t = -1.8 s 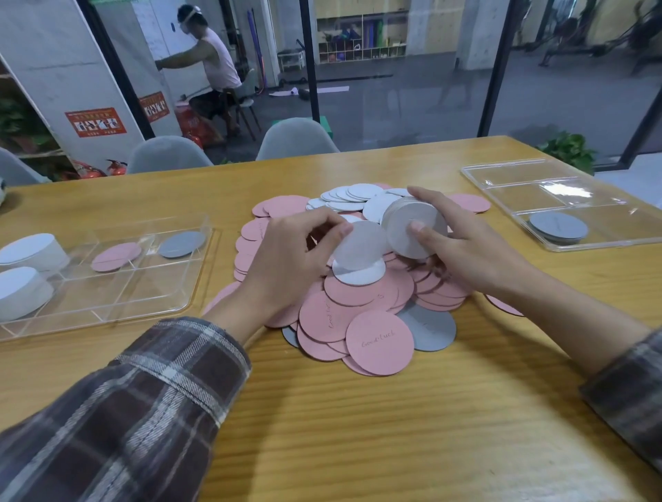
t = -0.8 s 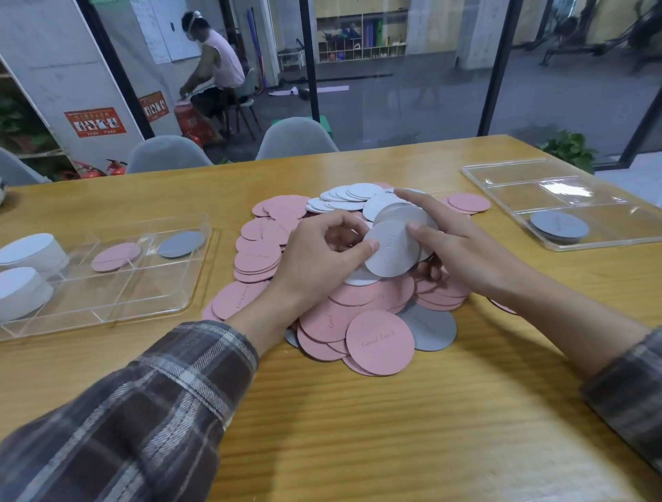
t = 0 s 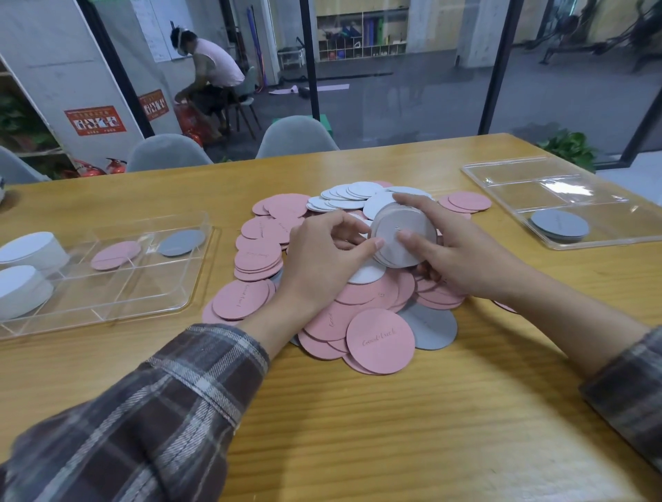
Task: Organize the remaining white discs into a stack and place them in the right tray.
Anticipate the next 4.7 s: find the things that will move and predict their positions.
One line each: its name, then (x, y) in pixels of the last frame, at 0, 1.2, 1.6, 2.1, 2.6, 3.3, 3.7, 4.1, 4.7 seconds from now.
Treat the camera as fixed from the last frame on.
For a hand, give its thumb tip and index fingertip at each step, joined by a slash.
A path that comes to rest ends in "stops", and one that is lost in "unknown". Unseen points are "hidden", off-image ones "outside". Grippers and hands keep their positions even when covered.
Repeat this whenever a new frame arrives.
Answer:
stack of white discs: (402, 234) (411, 229) (413, 224) (401, 233) (417, 224) (418, 222) (408, 229) (412, 222) (416, 226)
white paper disc: (364, 270) (361, 268) (376, 254) (400, 238) hidden hidden hidden hidden hidden
white paper disc: hidden hidden hidden hidden (358, 235) (361, 233) (398, 241) hidden hidden
left hand: (382, 241)/(367, 233) (378, 278)/(356, 249) (359, 250)/(359, 243) (386, 244)/(368, 235) (359, 248)/(349, 229) (342, 231)/(345, 205) (380, 243)/(371, 227) (371, 235)/(362, 224) (377, 253)/(349, 245)
right hand: (402, 231)/(394, 196) (406, 227)/(412, 188) (414, 220)/(409, 180) (402, 216)/(392, 194) (411, 222)/(411, 183) (415, 218)/(412, 181) (411, 211)/(396, 188) (411, 224)/(410, 178) (423, 232)/(413, 186)

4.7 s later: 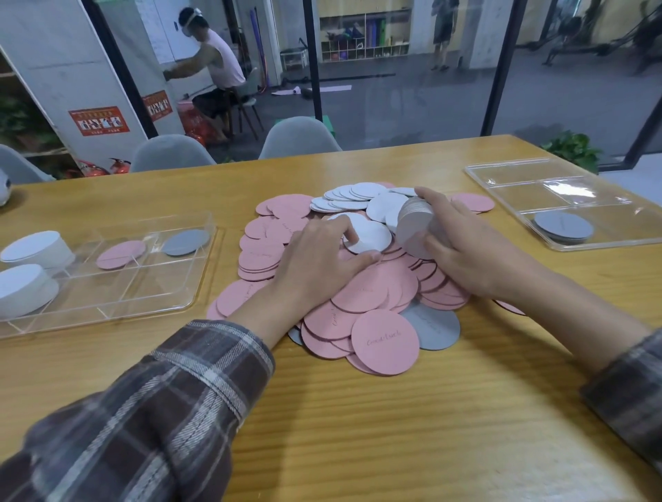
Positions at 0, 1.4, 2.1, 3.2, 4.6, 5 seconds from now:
stack of white discs: (419, 227) (411, 231) (422, 225) (405, 233) (419, 225) (407, 229)
white paper disc: (367, 237) (400, 238) hidden hidden hidden hidden
white paper disc: hidden hidden (363, 247) (402, 242) hidden hidden
white paper disc: hidden hidden (348, 223) hidden (373, 238) (403, 241)
left hand: (380, 254)/(352, 246) (385, 244)/(373, 224) (370, 250)/(358, 249) (386, 232)/(371, 223) (353, 229)/(357, 220) (382, 235)/(375, 233)
right hand: (426, 233)/(417, 187) (412, 211)/(400, 189) (416, 225)/(417, 180) (403, 241)/(398, 192) (428, 223)/(407, 189) (411, 220)/(394, 195)

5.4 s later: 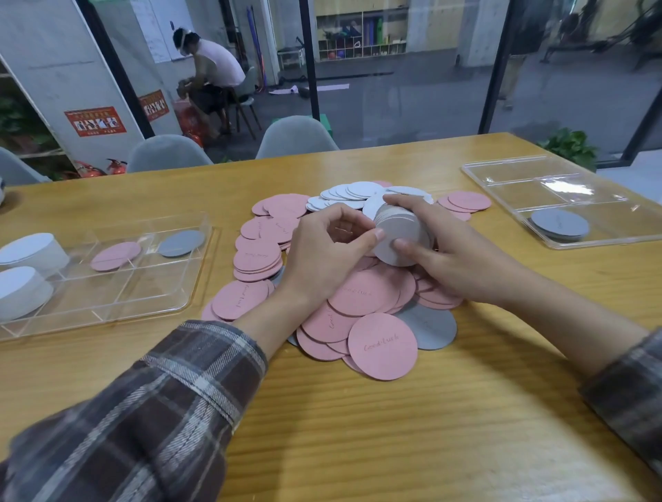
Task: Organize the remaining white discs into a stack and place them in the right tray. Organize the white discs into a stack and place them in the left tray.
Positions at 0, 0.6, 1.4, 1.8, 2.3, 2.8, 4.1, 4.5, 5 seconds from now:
stack of white discs: (399, 234) (387, 232) (388, 233) (347, 234) (169, 243) (8, 236) (13, 231) stops
left hand: (377, 234)/(368, 227) (378, 237)/(358, 194) (373, 247)/(369, 213) (330, 245)/(325, 217) (149, 248)/(143, 235) outside (4, 268)/(1, 223) (12, 266)/outside outside
right hand: (393, 241)/(383, 196) (386, 246)/(399, 189) (396, 243)/(395, 202) (358, 241)/(356, 210) (174, 239)/(177, 222) (5, 226)/(48, 244) (38, 256)/(47, 246) (42, 254)/(58, 242) (69, 239)/(77, 217)

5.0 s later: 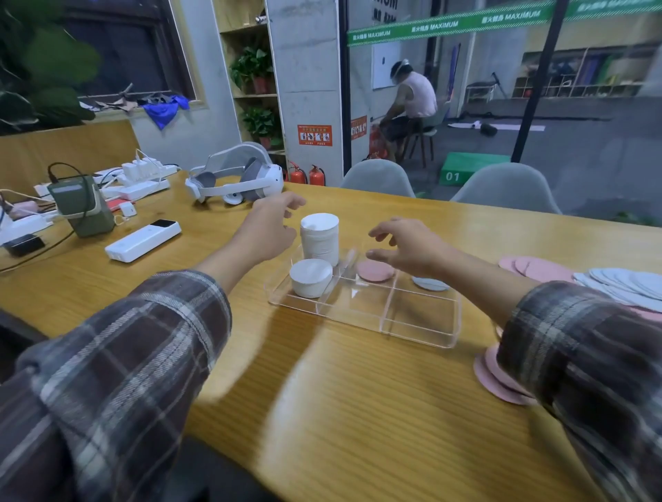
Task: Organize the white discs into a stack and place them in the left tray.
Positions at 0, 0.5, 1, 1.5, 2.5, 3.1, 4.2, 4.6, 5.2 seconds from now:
left hand: (288, 230)/(301, 200) (497, 267)/(502, 255) outside/(649, 280) outside/(661, 287) (653, 353)/outside outside outside outside outside
right hand: (367, 252)/(370, 233) (537, 276)/(535, 259) outside outside outside outside outside outside outside

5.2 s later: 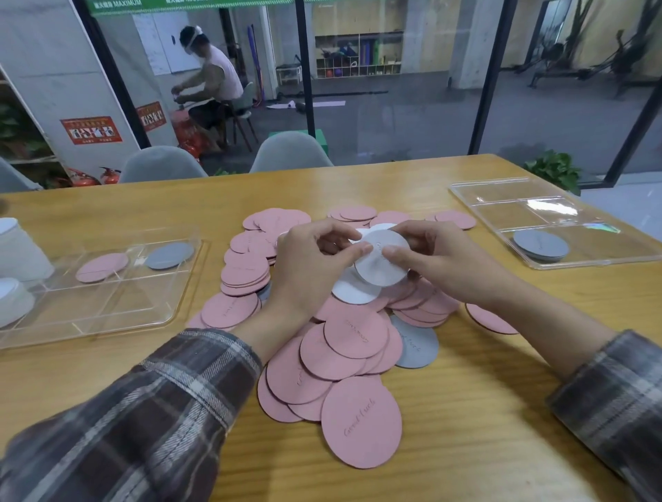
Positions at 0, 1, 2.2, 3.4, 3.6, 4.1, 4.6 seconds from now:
thin stack of white discs: (383, 257) (377, 251) (383, 245) (405, 236) (402, 236) (388, 239) (417, 229)
white paper disc: (355, 288) (371, 251) hidden hidden hidden hidden hidden
white paper disc: hidden hidden hidden (362, 261) (360, 258) (385, 241) hidden
left hand: (368, 246)/(360, 239) (351, 248)/(341, 248) (353, 246)/(346, 248) (358, 272)/(356, 245) (341, 250)/(349, 233) (363, 245)/(355, 238) (365, 253)/(361, 239)
right hand: (386, 249)/(378, 247) (401, 231)/(377, 236) (405, 228)/(382, 234) (417, 226)/(405, 215) (418, 228)/(401, 219) (396, 231)/(384, 223) (429, 222)/(422, 206)

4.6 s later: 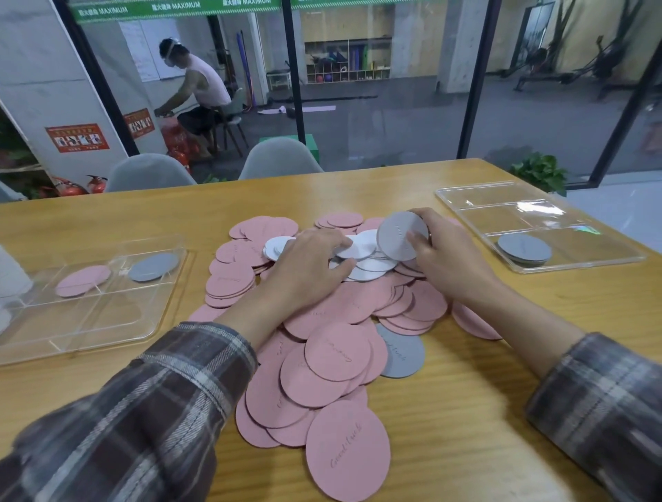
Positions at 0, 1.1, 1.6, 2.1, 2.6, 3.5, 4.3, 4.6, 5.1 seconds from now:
thin stack of white discs: (402, 236) (378, 249) (406, 230) (405, 236) (397, 236) (374, 252) (395, 246) stops
white paper disc: (354, 246) (372, 251) hidden hidden hidden hidden hidden hidden hidden
white paper disc: hidden hidden hidden (360, 270) (358, 259) (367, 256) hidden hidden hidden
left hand: (351, 261)/(348, 246) (352, 253)/(343, 250) (359, 271)/(358, 259) (371, 279)/(357, 256) (346, 241)/(350, 246) (347, 249)/(342, 255) (366, 268)/(348, 260) (367, 270)/(349, 274) (339, 258)/(346, 244)
right hand: (414, 228)/(407, 212) (392, 228)/(373, 231) (415, 225)/(406, 211) (415, 230)/(405, 214) (409, 230)/(395, 215) (375, 249)/(365, 238) (403, 240)/(398, 206) (399, 241)/(394, 212) (399, 239)/(393, 209)

